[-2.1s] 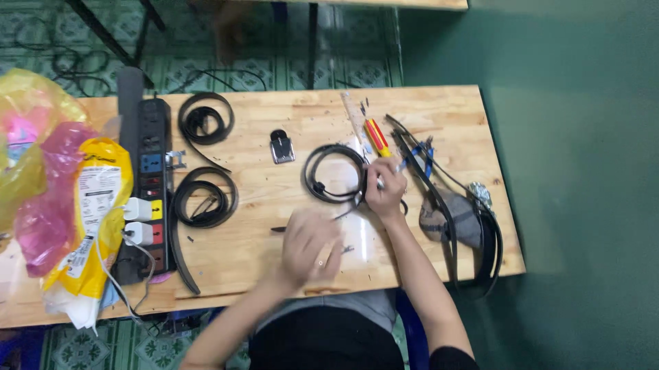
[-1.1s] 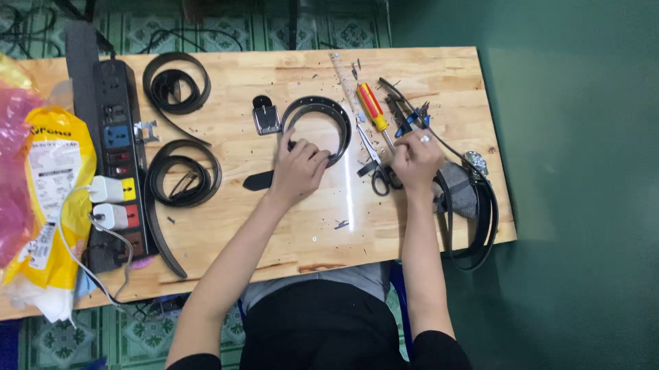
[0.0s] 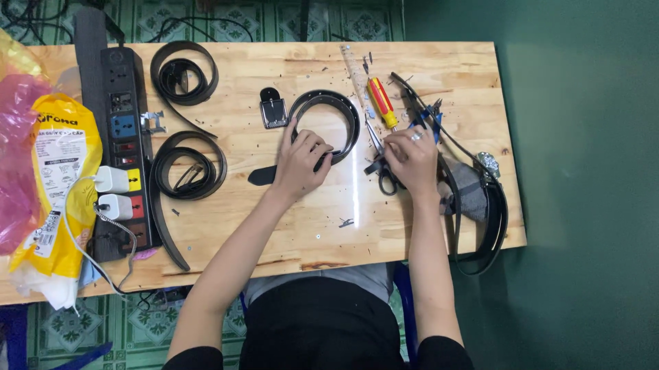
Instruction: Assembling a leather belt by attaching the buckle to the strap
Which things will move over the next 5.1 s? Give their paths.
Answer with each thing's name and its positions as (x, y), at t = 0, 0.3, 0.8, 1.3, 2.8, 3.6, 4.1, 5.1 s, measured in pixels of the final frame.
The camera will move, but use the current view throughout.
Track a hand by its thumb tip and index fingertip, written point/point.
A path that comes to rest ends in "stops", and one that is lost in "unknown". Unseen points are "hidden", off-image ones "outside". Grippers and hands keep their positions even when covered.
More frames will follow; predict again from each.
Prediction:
small black belt keeper loop: hidden hidden hidden hidden hidden (337, 157) (351, 148) (377, 132)
left hand: (332, 154)/(330, 152) (332, 154)/(331, 151) (326, 147)/(329, 145) (324, 148)/(324, 139) (315, 139)/(315, 142) (331, 154)/(325, 154) (319, 149)/(319, 144) (308, 153)/(317, 149)
right hand: (386, 142)/(386, 143) (384, 141)/(387, 142) (387, 142)/(389, 143) (390, 149)/(390, 147) (343, 160)/(339, 152) (338, 162)/(341, 162) (387, 134)/(389, 133) (368, 150)/(361, 146)

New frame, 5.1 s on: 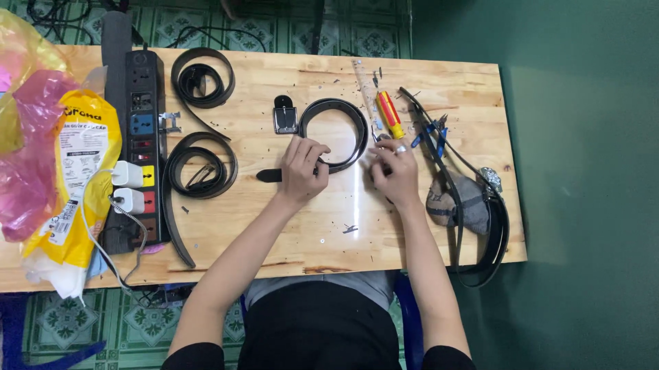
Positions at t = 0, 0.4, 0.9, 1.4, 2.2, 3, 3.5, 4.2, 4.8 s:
black leather belt strap: (332, 135) (332, 137) (333, 139) (334, 139) (326, 137) (311, 145) (327, 152) (330, 151) (329, 140)
silver metal belt buckle: (285, 120) (285, 120) (285, 120) (285, 120) (281, 126) (265, 128) (282, 139) (282, 152) (275, 135)
small black leather tab: (283, 103) (283, 103) (283, 103) (283, 103) (274, 108) (263, 113) (277, 122) (284, 134) (274, 114)
left hand: (318, 159)/(328, 155) (338, 183)/(349, 180) (324, 168)/(326, 163) (293, 142)/(284, 127) (287, 134)/(278, 116) (275, 129)/(272, 128) (282, 141)/(281, 130) (284, 147)/(281, 127) (272, 122)/(275, 118)
right hand: (376, 159)/(369, 154) (339, 180)/(339, 163) (341, 177)/(339, 171) (343, 186)/(339, 186) (344, 189)/(336, 185) (328, 189)/(320, 193) (340, 197)/(331, 194) (333, 202)/(329, 199) (334, 184)/(330, 183)

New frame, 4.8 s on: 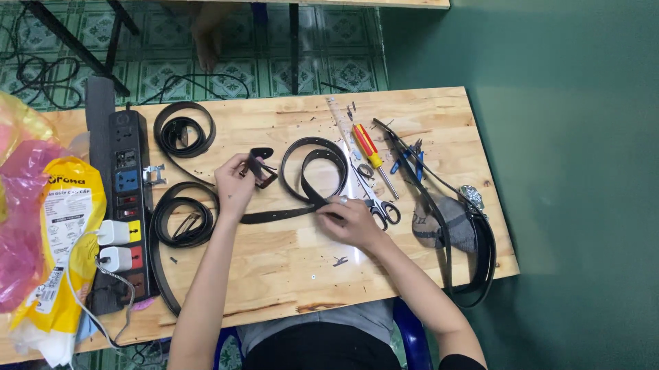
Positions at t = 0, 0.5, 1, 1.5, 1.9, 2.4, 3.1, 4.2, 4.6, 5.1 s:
silver metal belt buckle: (263, 175) (290, 195) (294, 208) (293, 209) (299, 212) (303, 201) (307, 199) (313, 196) (325, 200) (330, 194)
small black leather tab: (261, 155) (299, 187) (292, 194) (293, 201) (301, 204) (303, 197) (295, 194) (298, 190) (303, 191) (298, 188)
left hand: (259, 161)/(262, 158) (296, 189)/(296, 191) (287, 190)/(292, 195) (292, 197)/(293, 205) (298, 198)/(298, 207) (299, 193)/(297, 188) (303, 190)/(299, 179) (301, 183)/(298, 177) (305, 187)/(298, 184) (298, 186)/(292, 186)
right hand: (323, 215)/(320, 215) (343, 188)/(344, 188) (307, 218)/(309, 213) (302, 210)/(306, 206) (307, 206)/(314, 205) (312, 200)/(318, 202) (318, 195)/(322, 193) (310, 207)/(314, 188) (309, 202)/(322, 193) (318, 191)/(336, 175)

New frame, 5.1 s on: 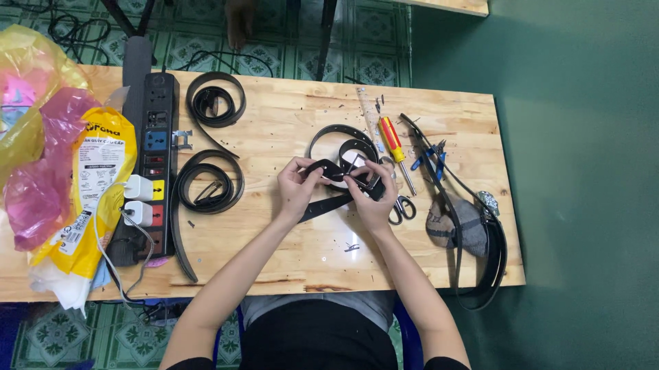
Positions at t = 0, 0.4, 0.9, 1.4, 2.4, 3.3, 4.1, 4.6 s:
silver metal belt buckle: (357, 178) (362, 179) (355, 182) (352, 179) (343, 174) (334, 173) stops
small black leather tab: (324, 170) (333, 171) (334, 170) (339, 165) (333, 166) (329, 170) (323, 160) (322, 159)
left hand: (322, 168)/(316, 168) (331, 174)/(323, 163) (330, 174)/(326, 164) (325, 172)/(327, 157) (327, 170)/(313, 148) (318, 166)/(324, 147) stops
right hand: (345, 174)/(365, 160) (348, 171)/(372, 157) (338, 178)/(359, 163) (338, 178)/(355, 162) (334, 181)/(352, 159) (330, 186)/(344, 160) stops

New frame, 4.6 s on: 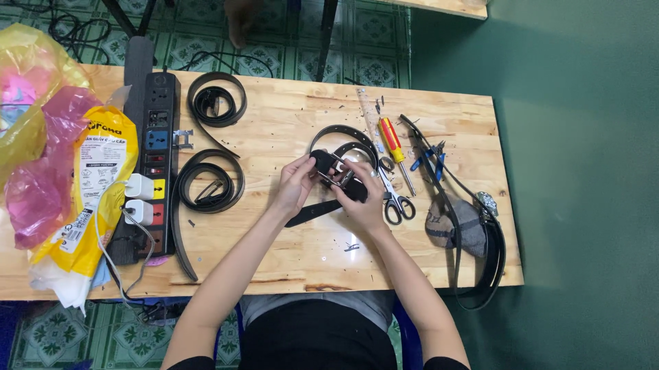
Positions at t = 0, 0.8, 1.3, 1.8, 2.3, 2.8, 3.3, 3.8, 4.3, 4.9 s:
small black leather tab: (322, 160) (321, 163) (317, 161) (322, 163) (326, 169) (330, 173) (327, 168) (333, 171) (333, 173) (316, 153)
left hand: (316, 160)/(323, 152) (315, 162)/(321, 148) (323, 166)/(316, 146) (319, 166)/(319, 154) (327, 169)/(320, 159) (322, 166)/(317, 162) (316, 166)/(319, 173) (319, 166)/(324, 166) (319, 166)/(326, 163) (304, 156)/(308, 147)
right hand: (331, 186)/(346, 159) (331, 187)/(343, 161) (333, 185)/(346, 159) (344, 175)/(354, 159) (342, 176)/(348, 162) (340, 181)/(344, 164) (340, 180)/(341, 169) (342, 180)/(343, 168) (344, 179)/(342, 171) (348, 178)/(343, 173)

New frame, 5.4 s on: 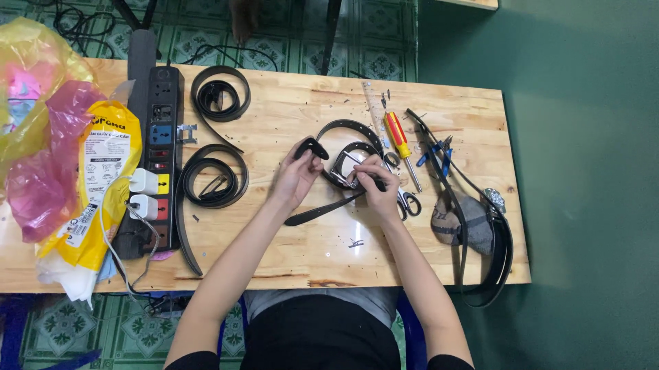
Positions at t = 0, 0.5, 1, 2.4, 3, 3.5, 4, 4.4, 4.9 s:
small black leather tab: (312, 148) (310, 155) (319, 165) (327, 155) (330, 159) (335, 165) (329, 163) stops
left hand: (310, 152)/(309, 139) (318, 165)/(310, 147) (314, 154)/(322, 148) (322, 161)/(319, 145) (321, 161)/(323, 150) (329, 163)/(326, 154) (335, 168)/(307, 136) (333, 167)/(321, 155) (333, 168)/(331, 165)
right hand: (358, 171)/(354, 166) (363, 169)/(361, 160) (363, 169)/(362, 158) (352, 172)/(350, 160) (343, 178)/(344, 161) (342, 180)/(343, 162) stops

